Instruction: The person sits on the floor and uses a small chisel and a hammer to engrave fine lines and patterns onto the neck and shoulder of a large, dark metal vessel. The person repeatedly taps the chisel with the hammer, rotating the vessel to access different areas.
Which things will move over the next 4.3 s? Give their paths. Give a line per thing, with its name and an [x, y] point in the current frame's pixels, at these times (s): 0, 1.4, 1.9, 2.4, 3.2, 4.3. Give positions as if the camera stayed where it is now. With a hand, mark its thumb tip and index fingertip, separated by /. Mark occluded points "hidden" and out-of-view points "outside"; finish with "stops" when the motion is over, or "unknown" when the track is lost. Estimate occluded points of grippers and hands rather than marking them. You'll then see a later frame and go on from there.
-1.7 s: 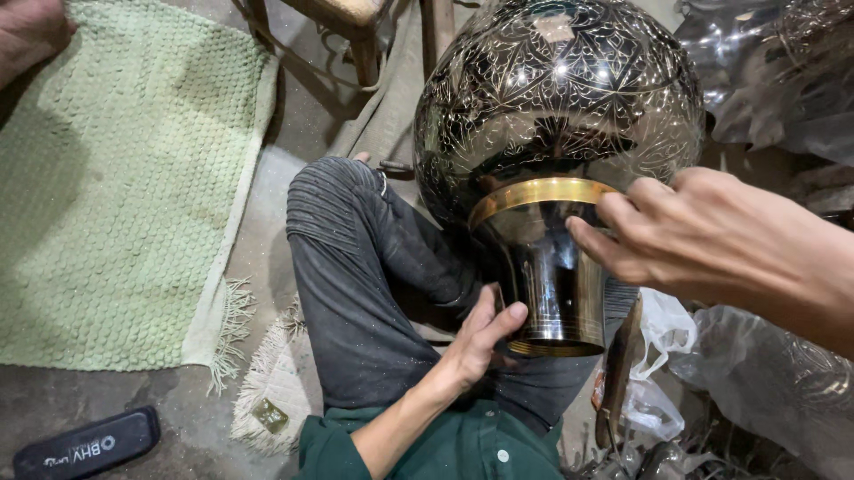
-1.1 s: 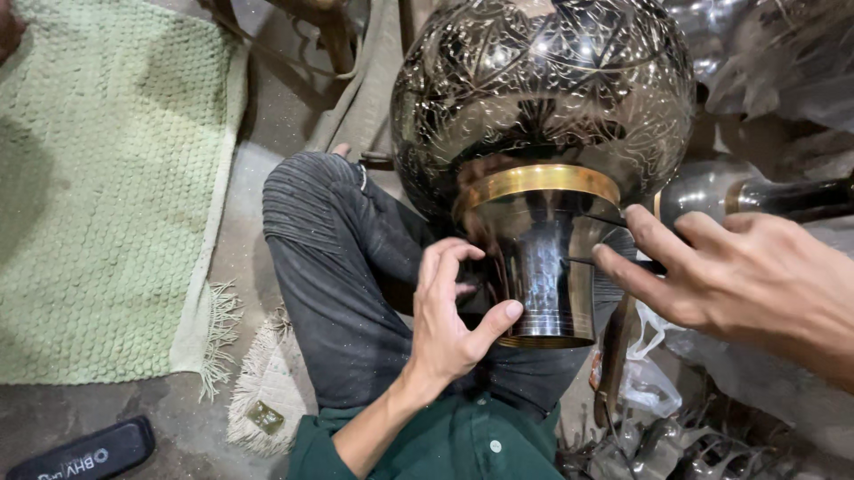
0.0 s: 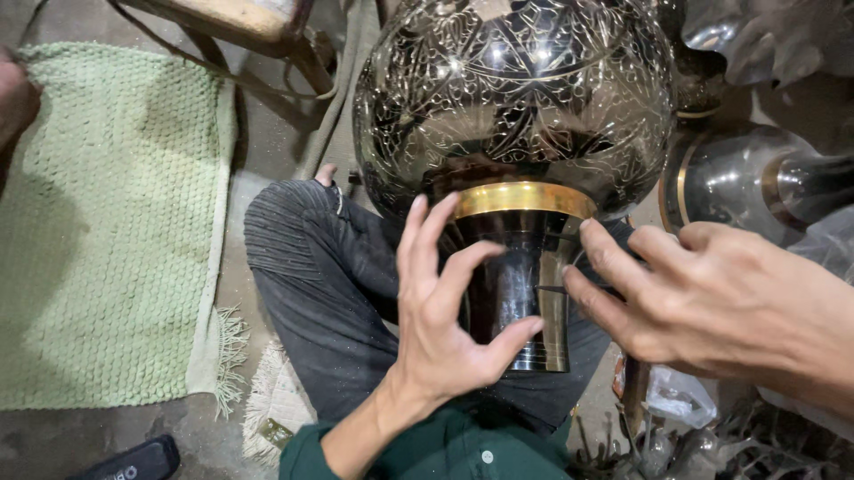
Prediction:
black metal divider compass: [590, 277] [608, 275] [604, 276] [610, 284] [634, 312] [638, 287]
left hand: [533, 321]/[492, 251] [536, 340]/[506, 226] [547, 344]/[544, 285] [550, 337]/[546, 286] [577, 338]/[564, 315] [553, 306]/[514, 200]
right hand: [632, 299]/[573, 264] [645, 296]/[586, 268] [641, 304]/[581, 265] [637, 313]/[583, 275] [624, 303]/[627, 267] [609, 320]/[615, 241]

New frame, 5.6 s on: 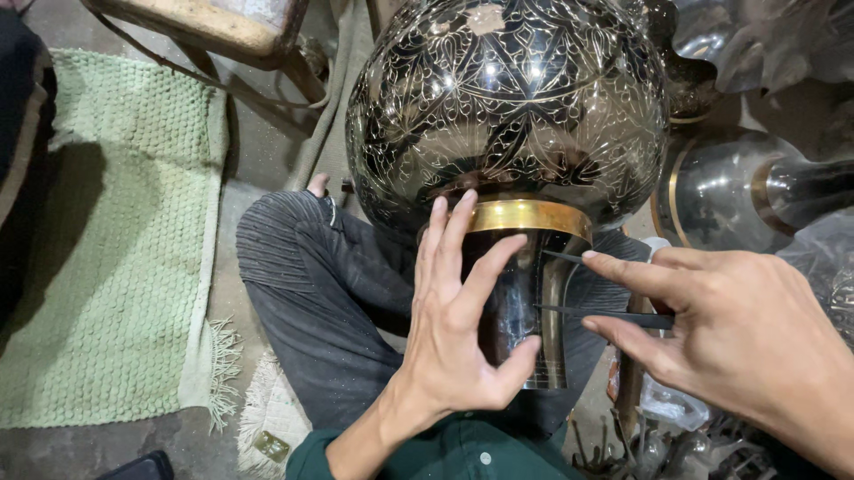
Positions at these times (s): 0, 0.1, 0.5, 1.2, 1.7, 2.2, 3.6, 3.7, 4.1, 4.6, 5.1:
large dark engraved metal vase with gold band: [510, 160] [510, 161] [509, 161] [535, 157] [536, 153] [532, 155] [525, 158] [524, 161] [519, 163] [541, 156] [538, 163]
black metal divider compass: [624, 300] [624, 300] [625, 302] [574, 267] [586, 262] [582, 260] [641, 258] [640, 261] [615, 264] [591, 262] [585, 264]
left hand: [530, 340]/[518, 237] [517, 345]/[512, 246] [507, 348]/[499, 256] [490, 323]/[503, 295] [528, 339]/[545, 300] [528, 344]/[548, 295] [514, 352]/[535, 304] [510, 350]/[525, 299] [502, 348]/[453, 280] [523, 328]/[573, 328] [528, 335]/[579, 325]
right hand: [594, 325]/[595, 250] [595, 327]/[593, 253] [591, 329]/[591, 257] [583, 295]/[602, 263] [564, 296]/[581, 260] [563, 292]/[582, 259] [647, 257]/[642, 235] [651, 263]/[644, 241] [628, 274]/[623, 245] [569, 296]/[581, 259] [569, 295]/[580, 262]

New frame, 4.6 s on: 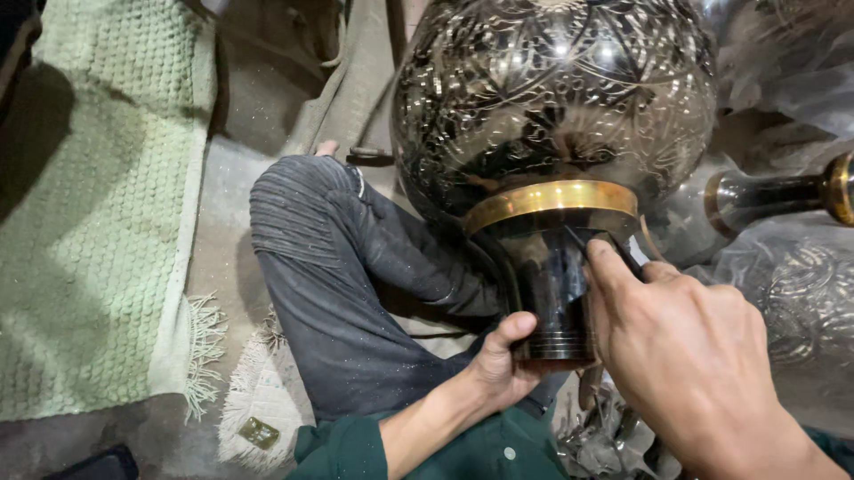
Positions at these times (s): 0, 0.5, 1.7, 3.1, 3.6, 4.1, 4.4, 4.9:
large dark engraved metal vase with gold band: [554, 147] [554, 153] [505, 164] [569, 157] [569, 158] [569, 160] [571, 158] [557, 153]
black metal divider compass: [619, 255] [611, 257] hidden [660, 302] [659, 300] [649, 289] [628, 272] hidden
left hand: [529, 317]/[572, 318] [538, 325]/[580, 315] [335, 129]/[364, 113] [589, 328]/[606, 272] unknown
right hand: [598, 287]/[605, 251] [597, 286]/[602, 254] [674, 146]/[657, 151] [632, 314]/[668, 274] [630, 314]/[663, 270] [636, 308]/[658, 263] [663, 285]/[599, 248] [671, 265]/[587, 226]

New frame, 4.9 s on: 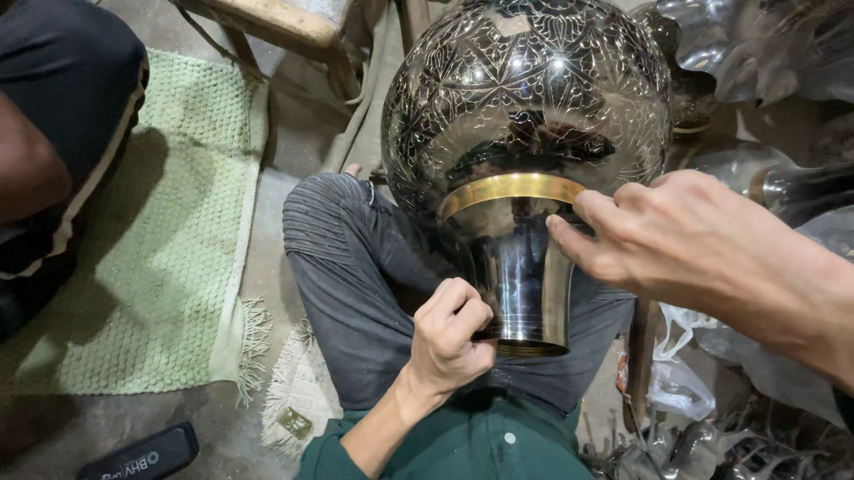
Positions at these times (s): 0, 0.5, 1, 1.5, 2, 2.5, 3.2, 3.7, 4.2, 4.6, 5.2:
black metal divider compass: hidden hidden hidden [621, 242] [594, 231] [594, 231] [595, 231] [598, 226] [601, 226] [587, 224] hidden
left hand: [486, 330]/[480, 319] [485, 329]/[479, 325] [486, 330]/[481, 325] [495, 348]/[484, 308] [553, 303]/[551, 235] unknown
right hand: [647, 243]/[560, 210] [631, 237]/[559, 204] [634, 240]/[563, 211] [648, 276]/[596, 214] [599, 262]/[582, 202] [602, 266]/[580, 205] [607, 261]/[580, 205] [620, 273]/[570, 203] [627, 275]/[574, 208] [625, 261]/[567, 213] [534, 186]/[503, 182]

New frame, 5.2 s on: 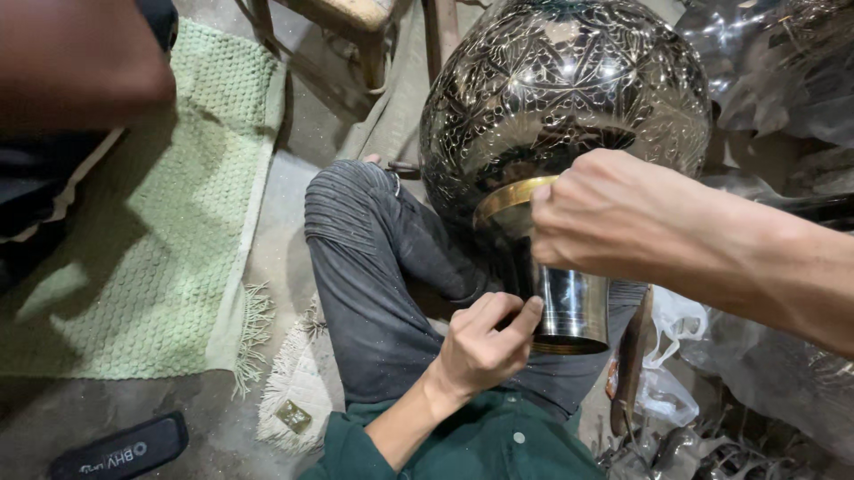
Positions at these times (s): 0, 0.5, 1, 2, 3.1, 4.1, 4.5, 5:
large dark engraved metal vase with gold band: [560, 147] [562, 147] [564, 150] [553, 154] [543, 174] [572, 152] [570, 153] [573, 145]
black metal divider compass: hidden hidden hidden [774, 193] hidden [670, 270] [667, 268] [616, 247]
left hand: [523, 319]/[541, 299] [521, 318]/[541, 298] [524, 319]/[542, 303] [454, 285]/[463, 255] [458, 83]/[442, 58] [587, 298]/[605, 252] [586, 297]/[603, 251] [569, 335]/[547, 280]
right hand: [575, 198]/[541, 191] [565, 203]/[531, 194] [568, 209]/[532, 199] [714, 200]/[762, 133] [650, 194]/[637, 174] [644, 281]/[674, 230] [641, 278]/[669, 229] [661, 272]/[592, 229]

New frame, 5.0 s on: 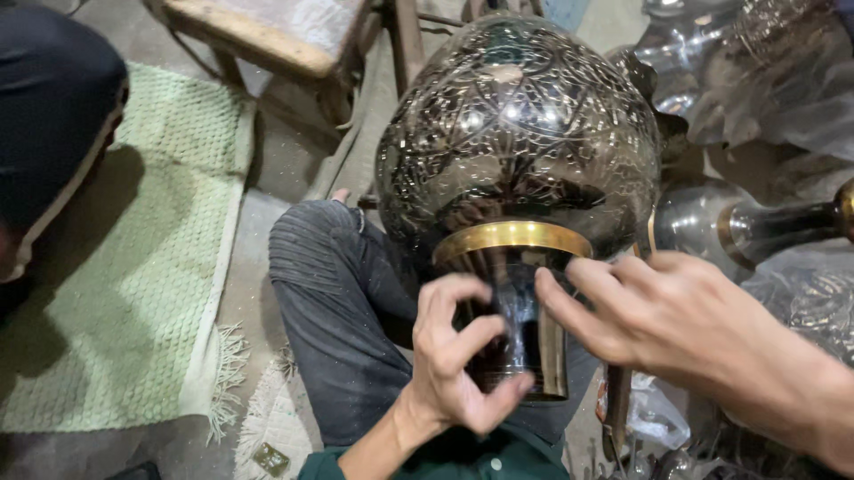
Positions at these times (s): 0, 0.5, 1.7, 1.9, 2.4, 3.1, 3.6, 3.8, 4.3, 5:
large dark engraved metal vase with gold band: [516, 189] [501, 181] [495, 182] [497, 180] [510, 181] [531, 193] [529, 193] [522, 189] [514, 194] [513, 192]
black metal divider compass: [571, 284] hidden hidden hidden [601, 242] [558, 367] [565, 365] stops
left hand: [527, 381]/[502, 325] [486, 365]/[479, 348] [485, 360]/[478, 353] [484, 360]/[477, 353] [486, 370]/[474, 356] [491, 334]/[470, 275] [503, 340]/[476, 269] [484, 337]/[454, 269] [471, 344]/[436, 276] [458, 340]/[447, 274]
right hand: [620, 306]/[547, 267] [587, 250]/[529, 235] [578, 240]/[528, 228] [578, 237]/[528, 229] [628, 273]/[576, 232] [544, 380]/[571, 362] [541, 389]/[456, 360] [517, 386]/[466, 362] [510, 383]/[484, 363] [540, 369]/[496, 366]

